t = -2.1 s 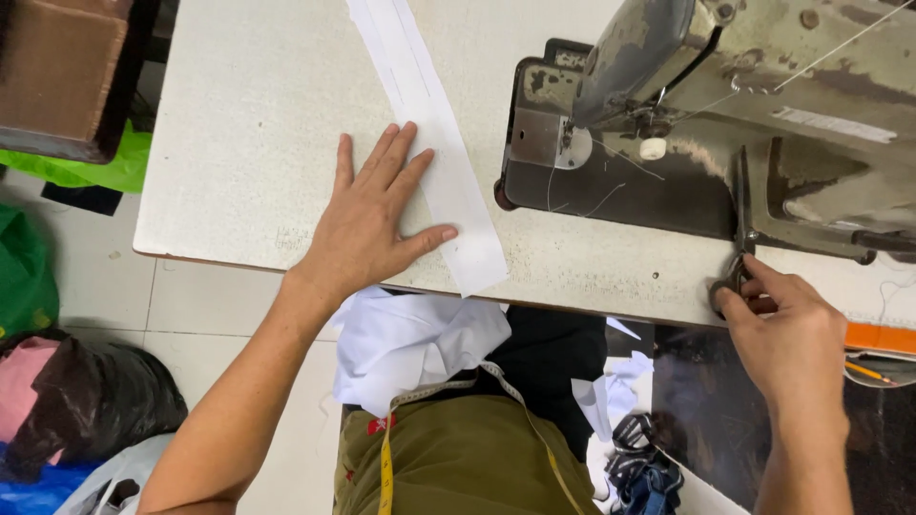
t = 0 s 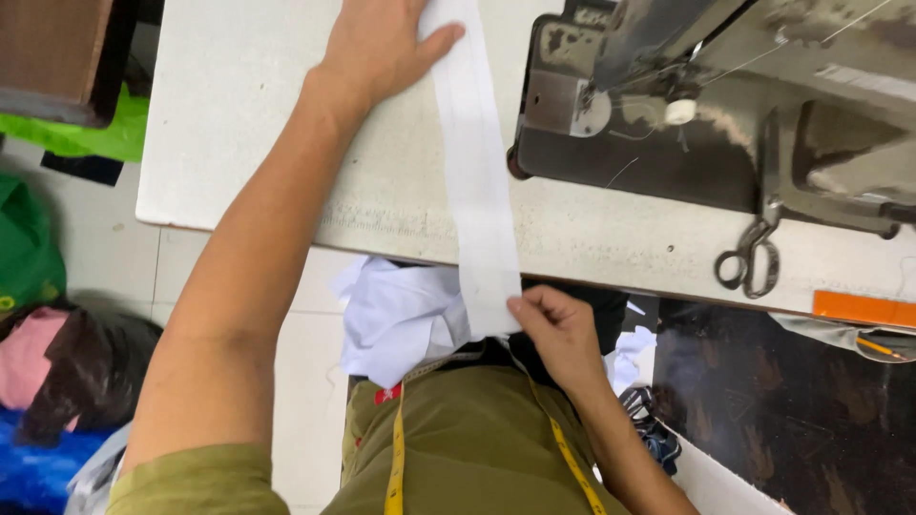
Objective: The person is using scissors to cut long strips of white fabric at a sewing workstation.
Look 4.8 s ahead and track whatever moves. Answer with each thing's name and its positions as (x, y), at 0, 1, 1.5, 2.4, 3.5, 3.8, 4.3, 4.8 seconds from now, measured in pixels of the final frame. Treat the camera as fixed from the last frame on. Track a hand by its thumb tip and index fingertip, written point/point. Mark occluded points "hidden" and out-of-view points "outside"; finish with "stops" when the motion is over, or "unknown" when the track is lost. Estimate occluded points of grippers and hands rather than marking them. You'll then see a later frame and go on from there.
metal tailor's scissors: (764, 222) (764, 222) (764, 222) (764, 222) (573, 334) (534, 268) (533, 244) (533, 223)
long white fabric strip: (474, 164) (535, 227) (530, 251) (542, 232) (483, 207) (482, 224) (478, 212) (481, 214)
right hand: (512, 305)/(509, 320) (670, 95)/(634, 74) (707, 304)/(685, 298) (633, 317)/(627, 292) (638, 380)/(589, 339) (533, 313)/(539, 262) (523, 285)/(533, 237) (524, 265)/(535, 212)

